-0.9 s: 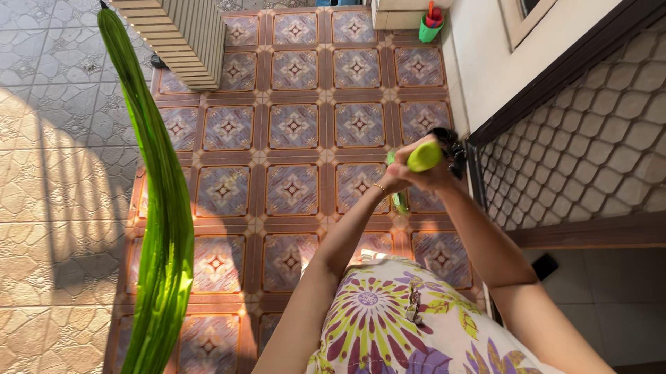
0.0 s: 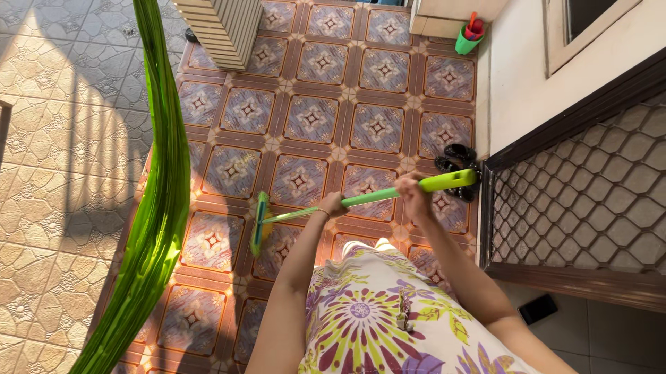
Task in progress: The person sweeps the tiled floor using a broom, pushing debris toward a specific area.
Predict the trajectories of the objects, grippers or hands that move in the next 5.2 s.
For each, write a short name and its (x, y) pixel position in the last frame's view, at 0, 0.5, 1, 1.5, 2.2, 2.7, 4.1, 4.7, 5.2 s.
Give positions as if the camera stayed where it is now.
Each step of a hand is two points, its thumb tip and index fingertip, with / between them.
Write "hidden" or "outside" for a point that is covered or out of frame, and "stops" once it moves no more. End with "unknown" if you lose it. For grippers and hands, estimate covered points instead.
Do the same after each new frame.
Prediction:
green long-handled broom: (359, 199) (409, 177) (378, 188) (360, 195) (405, 186) (354, 198) (362, 189) (397, 178) (403, 182)
left hand: (352, 209)/(348, 204) (416, 186)/(412, 184) (378, 199)/(371, 196) (354, 205)/(350, 202) (415, 197)/(412, 190) (351, 212)/(347, 206) (358, 203)/(353, 197) (391, 190)/(388, 186) (404, 192)/(402, 188)
right hand: (405, 179)/(413, 188) (419, 157)/(427, 169) (411, 169)/(424, 180) (406, 174)/(414, 185) (385, 193)/(402, 198) (390, 182)/(399, 190) (396, 163)/(408, 175) (442, 158)/(455, 175) (419, 172)/(434, 182)

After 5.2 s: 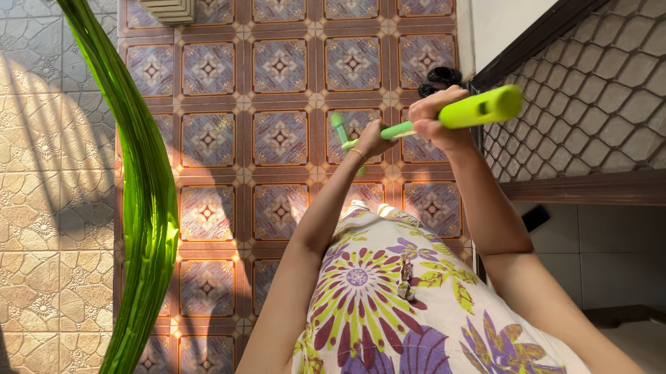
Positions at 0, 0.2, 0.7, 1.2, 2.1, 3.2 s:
green long-handled broom: (395, 132) (374, 140) (389, 137) (401, 136) (380, 137) (352, 154)
left hand: (396, 140)/(393, 136) (365, 154)/(363, 151) (381, 151)/(376, 146) (409, 143)/(407, 137) (376, 148)/(372, 146) (350, 168)/(346, 162)
right hand: (418, 123)/(435, 131) (414, 116)/(429, 123) (449, 99)/(461, 116) (406, 133)/(425, 139) (415, 111)/(435, 124) (366, 142)/(383, 147)

